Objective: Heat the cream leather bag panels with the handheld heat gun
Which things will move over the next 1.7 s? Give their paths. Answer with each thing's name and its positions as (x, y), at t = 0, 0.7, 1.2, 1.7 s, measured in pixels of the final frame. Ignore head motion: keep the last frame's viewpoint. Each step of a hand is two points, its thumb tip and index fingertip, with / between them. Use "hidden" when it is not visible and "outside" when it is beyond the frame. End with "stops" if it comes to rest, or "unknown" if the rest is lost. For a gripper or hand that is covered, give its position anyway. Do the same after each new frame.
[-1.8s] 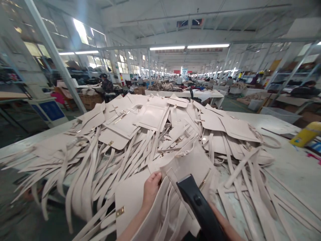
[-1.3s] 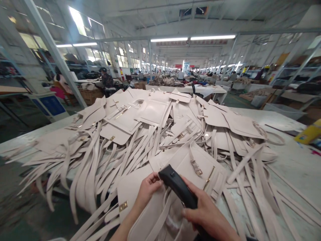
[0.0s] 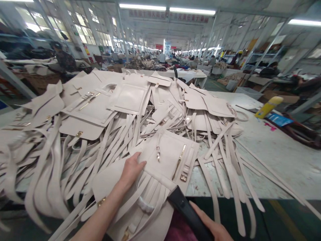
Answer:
black handheld heat gun: (188, 213) (196, 214) (210, 175) (193, 158)
cream leather bag panel with straps: (156, 179) (153, 176) (151, 181) (150, 184)
left hand: (145, 161)/(145, 154) (143, 157)/(142, 153) (135, 168)/(133, 160) (136, 172)/(137, 165)
right hand: outside/(190, 202) outside/(192, 198) (214, 192)/(211, 166) (192, 163)/(188, 146)

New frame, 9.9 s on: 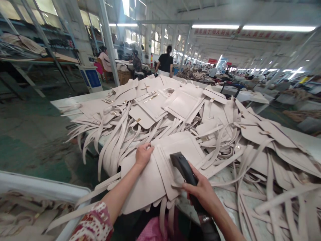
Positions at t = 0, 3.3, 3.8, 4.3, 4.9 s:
black handheld heat gun: (186, 173) hidden hidden (162, 172) (162, 176)
cream leather bag panel with straps: hidden (175, 166) (165, 171) (165, 180) (161, 182)

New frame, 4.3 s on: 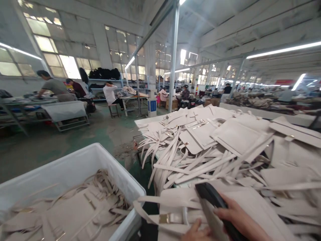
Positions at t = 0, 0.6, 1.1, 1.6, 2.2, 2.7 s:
black handheld heat gun: (216, 202) (217, 205) outside outside (252, 212) (242, 201)
cream leather bag panel with straps: (216, 218) (211, 216) (204, 209) (192, 197) (191, 203) (189, 204)
left hand: outside outside outside (230, 215)/(240, 205) outside/(250, 219) outside/(248, 223)
right hand: (212, 208)/(207, 194) (222, 220)/(212, 191) outside unknown

